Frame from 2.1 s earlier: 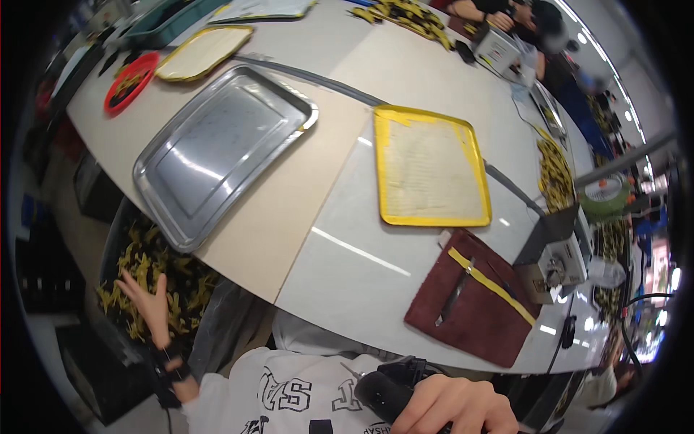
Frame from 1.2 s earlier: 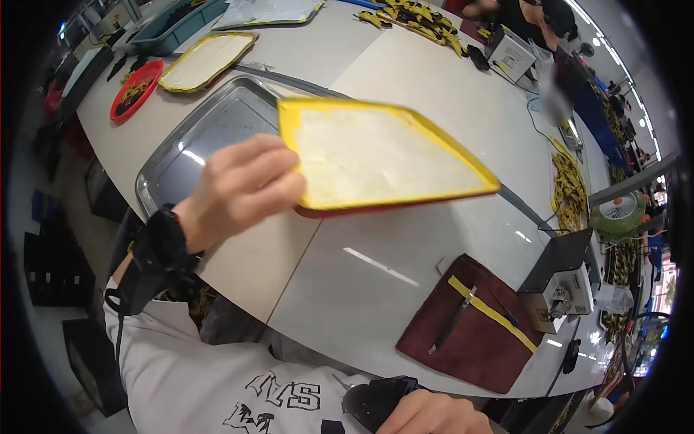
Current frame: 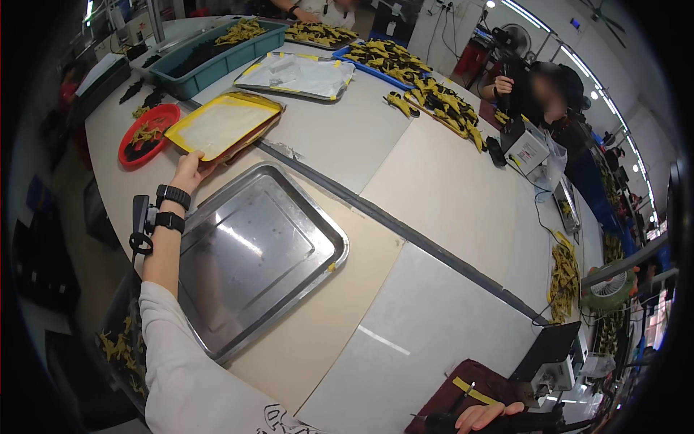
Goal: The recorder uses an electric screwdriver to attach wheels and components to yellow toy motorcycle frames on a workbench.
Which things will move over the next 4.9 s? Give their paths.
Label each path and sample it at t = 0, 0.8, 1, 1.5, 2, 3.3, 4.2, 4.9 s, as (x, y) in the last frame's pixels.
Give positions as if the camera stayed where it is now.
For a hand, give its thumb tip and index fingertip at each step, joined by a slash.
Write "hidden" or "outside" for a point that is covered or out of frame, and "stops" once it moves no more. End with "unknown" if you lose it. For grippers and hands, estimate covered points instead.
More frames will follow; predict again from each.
yellow tray with white liner: (222, 125) (180, 212) (173, 160) stops
worn paper-lined tray with yellow taped edges: (247, 139) (199, 243) (210, 235) (210, 235) (210, 235) hidden hidden hidden
red tray with grey liner: hidden (229, 122) (229, 122) (233, 110) (174, 188) (219, 132) stops
black electric screwdriver: (493, 421) (502, 411) (504, 400) (513, 407) (513, 417) (540, 419) (524, 425) hidden
left hand: (204, 152)/(207, 147) (140, 253)/(136, 241) (184, 193)/(166, 159) (223, 138)/(225, 133) (130, 251)/(129, 240) (260, 192)/(242, 153) (329, 200)/(322, 182) (400, 121)/(397, 90)
right hand: outside/(517, 405) (511, 427)/(518, 385) (514, 419)/(519, 380) (524, 423)/(528, 391) (530, 421)/(532, 390) (535, 428)/(543, 395) outside/(526, 429) (518, 133)/(520, 122)

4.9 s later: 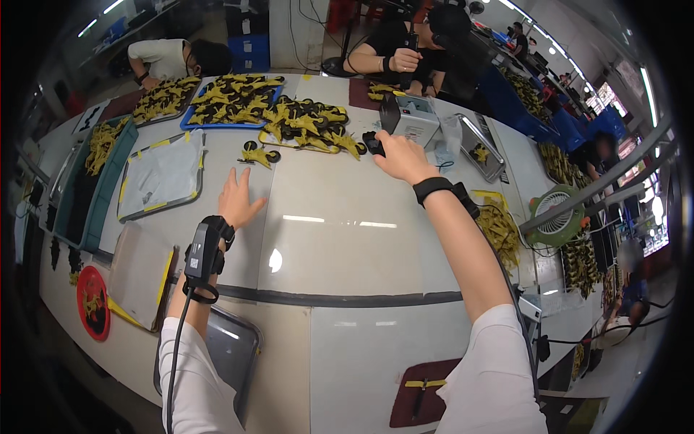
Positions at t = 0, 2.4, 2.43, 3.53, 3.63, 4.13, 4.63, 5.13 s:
blue tray of toy motorcycles: (233, 102) (251, 137) (252, 140) (286, 248) stops
yellow tray of toy motorcycles: (307, 126) (317, 193) (319, 200) (362, 345) stops
yellow toy motorcycle: (258, 155) (295, 123) (297, 126) (344, 246) stops
left hand: (260, 200)/(242, 167) (238, 183)/(241, 166) (238, 192)/(241, 175) (294, 382)/(294, 365) outside (306, 423)/(307, 420) (303, 383)/(305, 381) (298, 385)/(301, 383)
right hand: (382, 156)/(382, 137) (354, 229)/(369, 210) (355, 242)/(371, 223) (405, 400)/(415, 385) outside/(404, 429) (408, 412)/(405, 412) (413, 368)/(413, 368) (412, 376)/(413, 371)

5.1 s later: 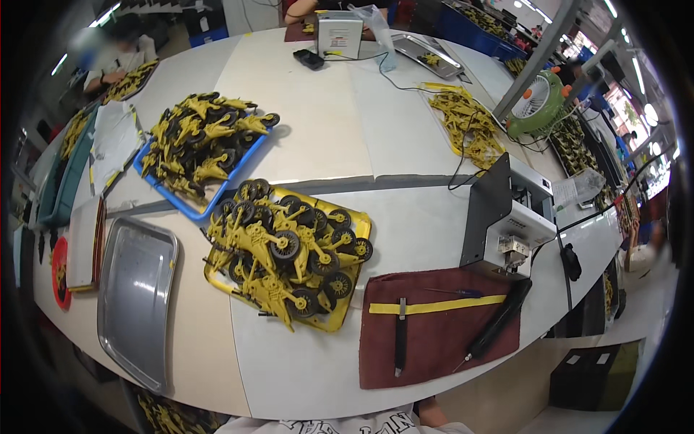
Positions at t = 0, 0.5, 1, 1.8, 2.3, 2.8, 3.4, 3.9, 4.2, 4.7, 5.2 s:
black electric screwdriver: (499, 320) (499, 320) (499, 320) (499, 320) (511, 335) (582, 322) (585, 258) (569, 332) (565, 334) (535, 316) (529, 316)
yellow toy motorcycle: (273, 296) (273, 296) (273, 296) (273, 296) (273, 296) (273, 296) (273, 296) (273, 296) (273, 296) (264, 290) (387, 386)
left hand: (259, 361)/(264, 359) (258, 345)/(265, 342) (240, 395)/(248, 392) (217, 401)/(226, 405) (216, 306)/(221, 313) (248, 335)/(251, 331) (248, 335)/(251, 333) (308, 305)/(296, 249) (293, 297)/(299, 254) (268, 311)/(280, 295) (380, 415)/(404, 420)
right hand: (409, 342)/(411, 338) (421, 313)/(422, 304) (411, 377)/(413, 368) (513, 329)/(542, 308) (518, 338)/(523, 326) (578, 308)/(606, 299) (565, 234)/(578, 229) (596, 317)/(599, 285) (594, 320)/(595, 293) (553, 300)/(551, 283) (549, 299)/(545, 283)

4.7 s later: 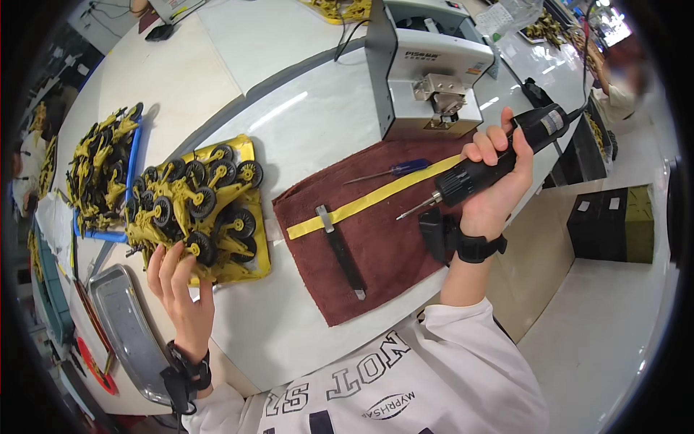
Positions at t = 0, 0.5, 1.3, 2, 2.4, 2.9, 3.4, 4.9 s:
black electric screwdriver: (501, 157) (495, 160) (493, 156) (426, 237) (363, 229) (321, 216) (341, 219) (492, 207)
yellow toy motorcycle: (173, 260) (299, 322) (355, 234) (352, 236) (352, 234) (351, 236) (350, 235) (357, 235)
left hand: (201, 276)/(190, 257) (332, 354)/(348, 361) (359, 283)/(367, 213) (367, 287)/(370, 242) (365, 280)/(366, 241) (365, 282)/(367, 245) (364, 281)/(367, 244) (363, 283)/(372, 230)
right hand: (523, 132)/(511, 111) (517, 132)/(504, 113) (534, 137)/(502, 111) (453, 237)/(488, 94) (402, 242)/(400, 117) (368, 243)/(380, 129) (329, 248)/(354, 182) (522, 181)/(534, 93)

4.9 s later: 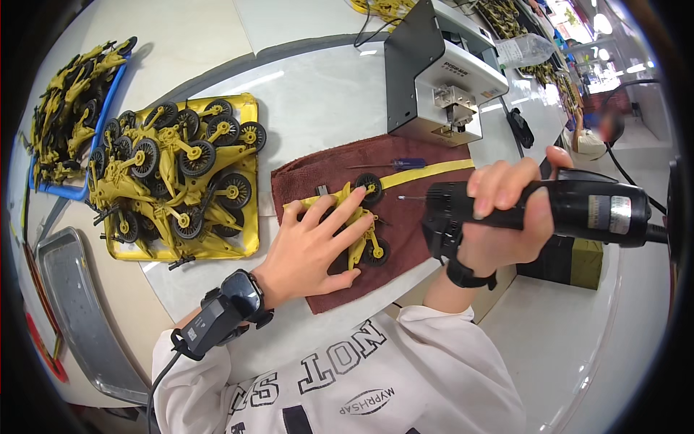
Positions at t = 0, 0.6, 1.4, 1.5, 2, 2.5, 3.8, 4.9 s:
black electric screwdriver: (537, 208) (480, 150) (547, 101) (545, 108) (563, 139) (546, 139) (520, 243) (494, 247)
left hand: (349, 272)/(368, 220) (351, 273)/(366, 219) (349, 272)/(366, 218) (349, 272)/(365, 219) (351, 272)/(373, 224) (352, 274)/(373, 225) (352, 258)/(356, 213) (341, 252)/(353, 239)
right hand: (542, 195)/(553, 134) (435, 144)/(453, 106) (537, 71)/(544, 71) (534, 89)/(539, 82) (566, 110)/(575, 98) (538, 108)/(548, 98) (554, 258)/(565, 205) (529, 259)/(536, 200)

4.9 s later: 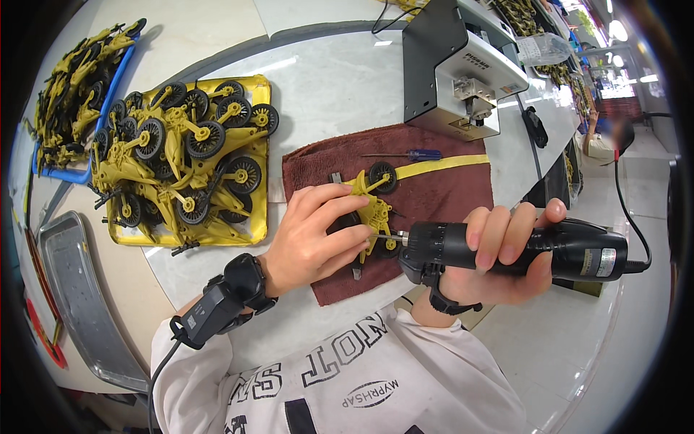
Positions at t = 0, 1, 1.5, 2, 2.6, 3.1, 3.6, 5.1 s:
black electric screwdriver: (515, 247) (523, 237) (513, 223) (501, 215) (568, 200) (566, 177) (491, 274) (558, 125)
left hand: (353, 243)/(367, 230) (368, 261)/(375, 190) (367, 262)/(374, 191) (365, 263)/(373, 190) (365, 263)/(381, 211) (366, 265)/(376, 203) (364, 261)/(376, 199) (360, 263)/(379, 211)
right hand: (550, 263)/(560, 202) (506, 233)/(533, 165) (494, 224)/(522, 161) (466, 214)/(494, 161) (602, 197)/(602, 154) (579, 165)/(577, 116) (518, 310)/(547, 219) (550, 100)/(559, 71)

